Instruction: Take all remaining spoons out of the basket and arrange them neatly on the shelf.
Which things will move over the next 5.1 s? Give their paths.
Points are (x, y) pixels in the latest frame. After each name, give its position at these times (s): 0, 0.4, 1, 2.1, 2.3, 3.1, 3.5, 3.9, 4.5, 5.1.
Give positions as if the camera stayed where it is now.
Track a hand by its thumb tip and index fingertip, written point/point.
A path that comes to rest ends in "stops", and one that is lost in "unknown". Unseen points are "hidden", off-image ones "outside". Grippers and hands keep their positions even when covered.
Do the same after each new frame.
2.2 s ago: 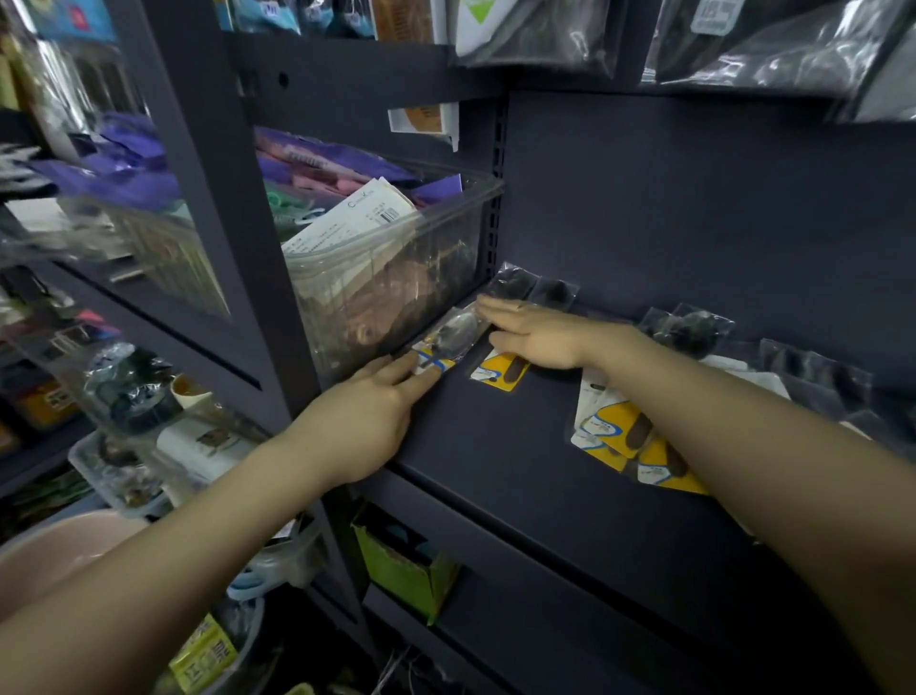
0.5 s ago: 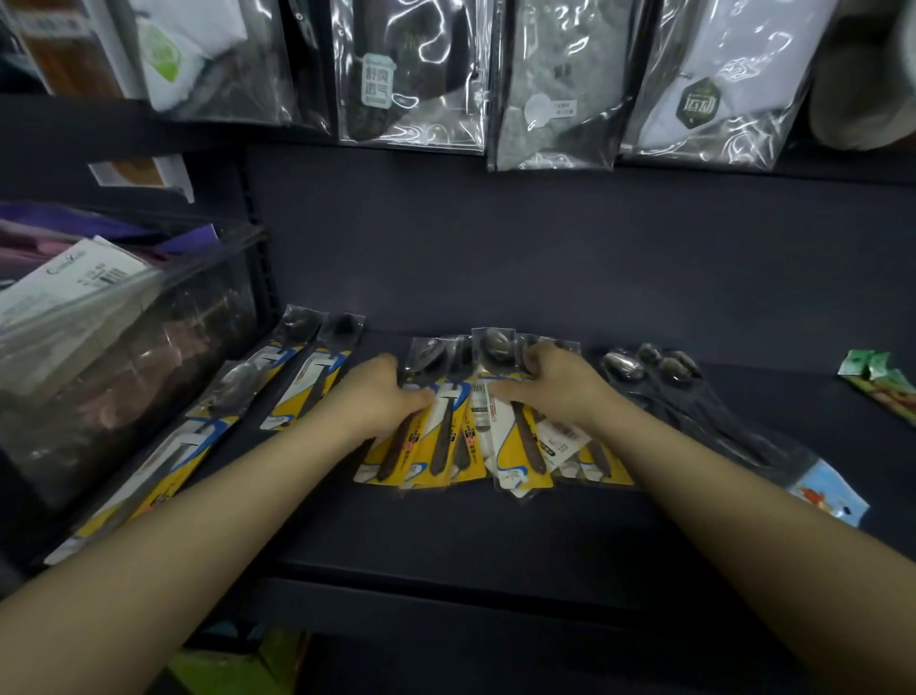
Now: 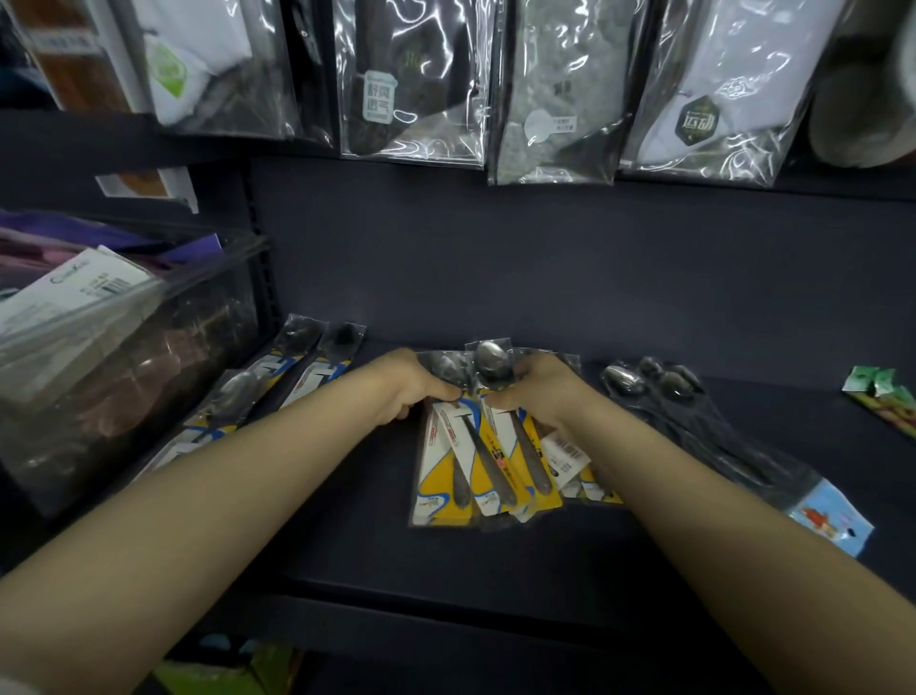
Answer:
spoon in yellow card pack: (518, 430) (509, 420) (357, 400) (364, 361) stops
spoon in yellow card pack: (475, 444) (452, 437) (205, 518) (189, 565) (247, 521) (253, 460) (241, 462) (225, 464) stops
spoon in yellow card pack: hidden (429, 452) (206, 523) (170, 578) (135, 622) (78, 639) (160, 584) (312, 469) (310, 468) (312, 422)
spoon in yellow card pack: hidden (423, 459) (149, 539) (1, 667) outside outside outside outside outside (218, 564)
left hand: (466, 390)/(440, 381) (421, 365)/(424, 374) (215, 422)/(252, 422) (198, 465)/(222, 461) (137, 513)/(144, 537) (83, 528)/(89, 549) (175, 476)/(185, 471) (135, 468)/(129, 510) (183, 481)/(203, 490) (337, 410)/(346, 388)
right hand: (482, 398)/(496, 391) (497, 356)/(507, 362) (379, 357)/(375, 352) (196, 440)/(222, 446) (242, 412)/(242, 432) (212, 476)/(262, 404) (184, 425)/(200, 453) (346, 402)/(348, 412) (339, 432)/(356, 415) (334, 404)/(339, 418)

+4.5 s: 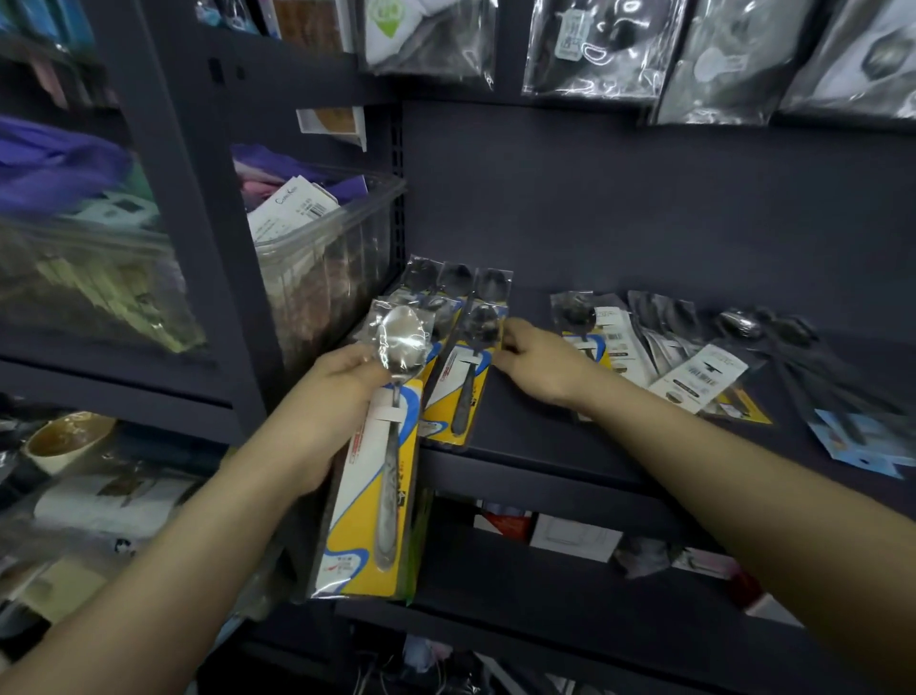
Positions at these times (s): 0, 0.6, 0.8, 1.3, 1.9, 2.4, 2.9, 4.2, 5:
spoon in yellow card pack: (464, 380) (480, 364) stops
spoon in yellow card pack: (379, 459) (511, 394) (559, 297) (562, 310) (564, 295) stops
spoon in yellow card pack: (582, 344) (582, 344) (582, 344) (582, 344) (585, 362) (515, 389) (538, 377) (525, 331) (525, 331)
spoon in yellow card pack: (618, 341) (618, 341) (618, 341) (618, 341) (618, 341) (618, 341) (626, 344) (599, 341) (537, 400)
spoon in yellow card pack: hidden hidden hidden hidden hidden hidden hidden (600, 345) (614, 361)
left hand: (396, 368)/(415, 375) (523, 317)/(524, 301) (545, 351)/(540, 310) (555, 365)/(556, 334) (539, 349)/(547, 318) (537, 462)/(520, 398) (566, 435)/(542, 376) (605, 343)/(611, 318) (529, 357)/(518, 335)
right hand: (491, 349)/(496, 339) (513, 314)/(523, 324) (571, 253)/(585, 260) (548, 282)/(570, 283) (566, 277)/(573, 281) (514, 314)/(508, 314) (618, 407)/(579, 341) (599, 255)/(583, 262) (632, 298)/(628, 297)

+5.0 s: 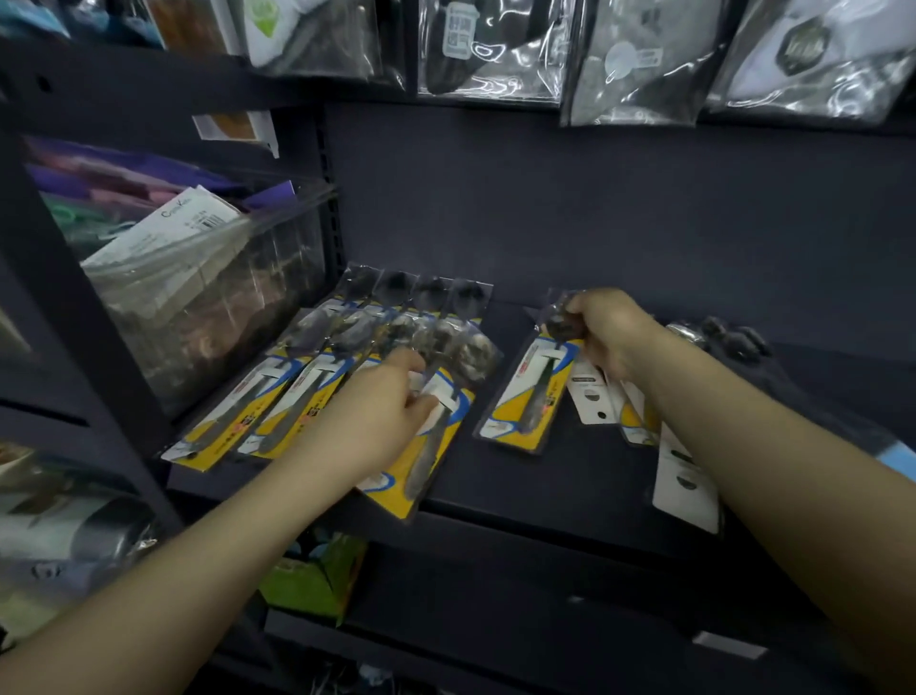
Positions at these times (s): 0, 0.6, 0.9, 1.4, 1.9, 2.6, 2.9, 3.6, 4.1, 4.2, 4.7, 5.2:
spoon in yellow card pack: (429, 427) (455, 416) (478, 404) (484, 408) (476, 415) (512, 437) stops
spoon in yellow card pack: (534, 380) (509, 353) (499, 313) (502, 316) (500, 316) (509, 321) stops
spoon in yellow card pack: (590, 387) (590, 387) (590, 387) (590, 387) (590, 387) (582, 308) (538, 348) (541, 432) (523, 360) (544, 354) (542, 361) (556, 338)
spoon in yellow card pack: hidden hidden hidden hidden hidden hidden (660, 377) (653, 347) (618, 276) (648, 300) (581, 422) (532, 427)
left hand: (431, 378)/(426, 353) (446, 370)/(458, 369) (464, 383)/(461, 362) (472, 482)/(490, 399) (479, 485)/(500, 406) (549, 331)/(551, 323) (545, 336)/(554, 330) (558, 405)/(553, 364) (505, 349)/(530, 321) (521, 357)/(550, 325) (530, 329)/(546, 320) (516, 503)/(549, 430)
right hand: (566, 310)/(556, 310) (539, 297)/(528, 296) (519, 291)/(516, 284) (534, 368)/(494, 313) (518, 344)/(502, 317) (587, 287)/(593, 264) (609, 286)/(606, 299) (615, 318)/(641, 275) (620, 187)/(626, 190) (623, 219)/(624, 221) (606, 339)/(590, 345) (533, 368)/(560, 348)

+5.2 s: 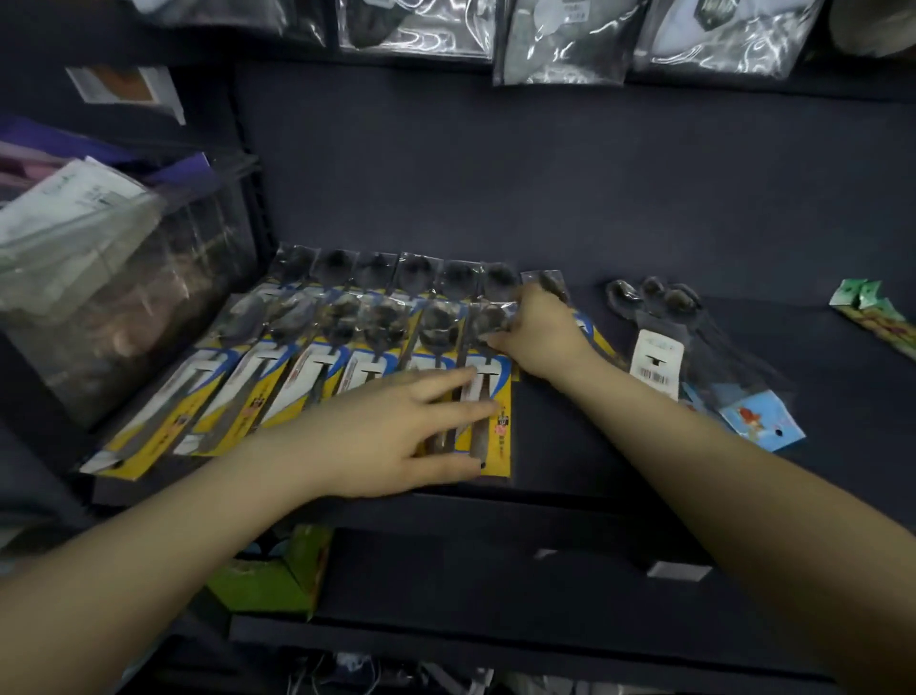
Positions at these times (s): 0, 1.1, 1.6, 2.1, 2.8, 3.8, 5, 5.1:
spoon in yellow card pack: (490, 394) (489, 409) (522, 371) stops
spoon in yellow card pack: (551, 294) (567, 337) (561, 251) (488, 390) (546, 414) (556, 404) (561, 460) (561, 460)
spoon in yellow card pack: (590, 337) (611, 352) (663, 250) (567, 312) (561, 321) (546, 301) stops
spoon in yellow card pack: (655, 365) (655, 365) (655, 365) (655, 365) (655, 365) (655, 365) (658, 336) (655, 326)
left hand: (480, 469)/(506, 396) (541, 380)/(529, 344) (564, 276)/(553, 266) (481, 360)/(495, 375) (559, 406)/(538, 390) (592, 489)/(580, 387) (599, 337)/(602, 311) (613, 364)/(613, 338)
right hand: (485, 338)/(510, 316) (547, 330)/(578, 316) (568, 234)/(561, 233) (545, 304)/(542, 296) (525, 314)/(539, 308) (567, 319)/(544, 291) (594, 290)/(586, 269) (586, 284)/(600, 247)

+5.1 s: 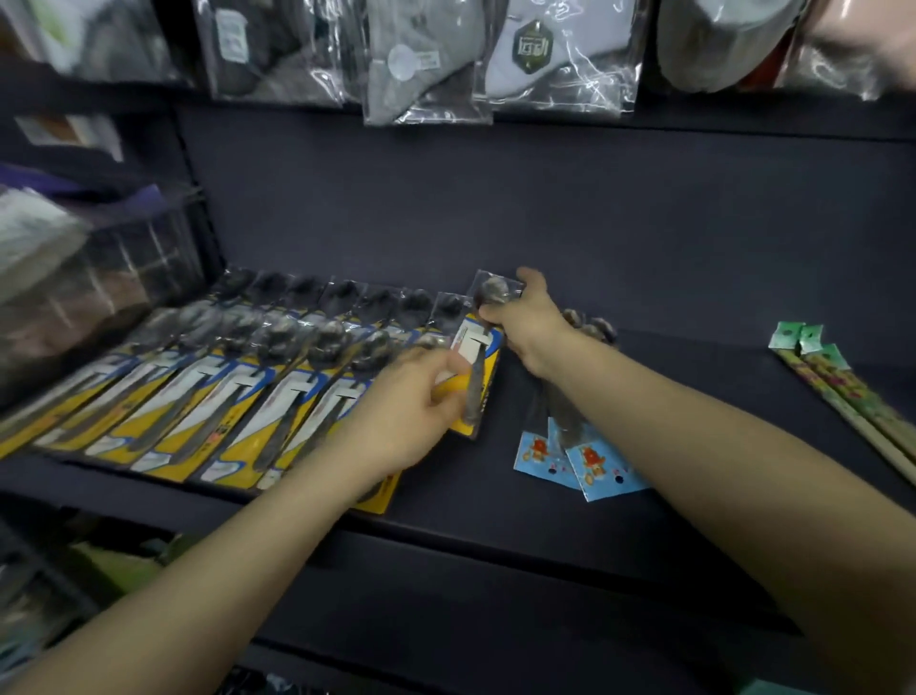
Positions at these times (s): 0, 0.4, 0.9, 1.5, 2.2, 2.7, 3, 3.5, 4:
spoon in yellow card pack: (477, 355) (475, 365) (466, 360) (546, 349) stops
spoon in clear sleeve with blue label: (594, 430) (594, 430) (594, 430) (725, 432) (723, 389) (681, 360) (649, 355) (606, 372) (611, 364)
spoon in clear sleeve with blue label: hidden hidden hidden hidden hidden hidden hidden (721, 373) (728, 424)
left hand: (464, 392)/(473, 366) (430, 447)/(441, 409) (444, 429)/(459, 394) (648, 414)/(617, 377) (651, 318)/(667, 336) (618, 300)/(618, 302) (600, 337)/(615, 339) (581, 415)/(580, 400) (591, 409)/(602, 379)
right hand: (484, 313)/(510, 278) (496, 324)/(500, 292) (497, 342)/(507, 340) (656, 384)/(659, 362) (636, 357)/(639, 375) (622, 404)/(615, 378) (616, 356)/(605, 343) (573, 424)/(561, 405) (651, 387)/(675, 379)

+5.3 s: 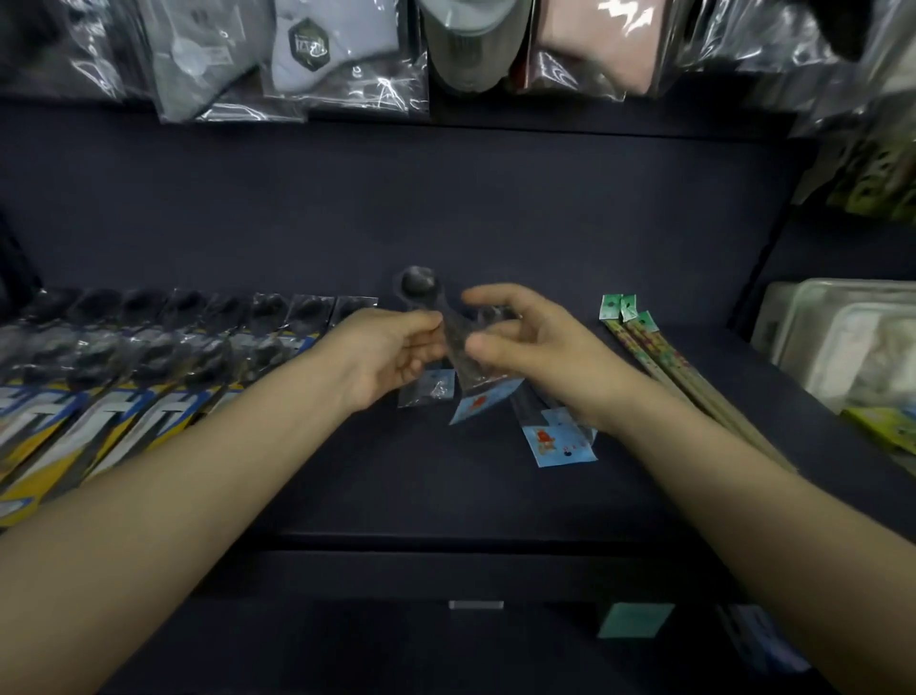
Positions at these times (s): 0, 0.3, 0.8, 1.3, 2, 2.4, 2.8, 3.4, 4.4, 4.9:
spoon in clear sleeve with blue label: (428, 375) (428, 375) (428, 375) (428, 375) (413, 344) (422, 327) stops
spoon in clear sleeve with blue label: (458, 344) (426, 351) (412, 415) (424, 417) (411, 436) (413, 448) stops
spoon in clear sleeve with blue label: (541, 416) (541, 416) (541, 416) (541, 416) (541, 416) (524, 388) (553, 362) (550, 343) (479, 329) (479, 343)
left hand: (444, 315)/(449, 321) (437, 331)/(444, 340) (417, 409)/(425, 382) (444, 499)/(448, 436) (384, 526)/(439, 483) (464, 379)/(479, 374) (508, 334)/(505, 353) (483, 292)/(501, 294) (483, 351)/(493, 332) (490, 407)/(499, 374)
right hand: (460, 346)/(455, 305) (445, 377)/(433, 353) (397, 490)/(400, 478) (453, 346)/(468, 355) (440, 325)/(449, 335) (495, 371)/(533, 351) (514, 321)/(532, 329) (511, 373)/(508, 338) (497, 371)/(494, 381) (502, 339)/(518, 362)

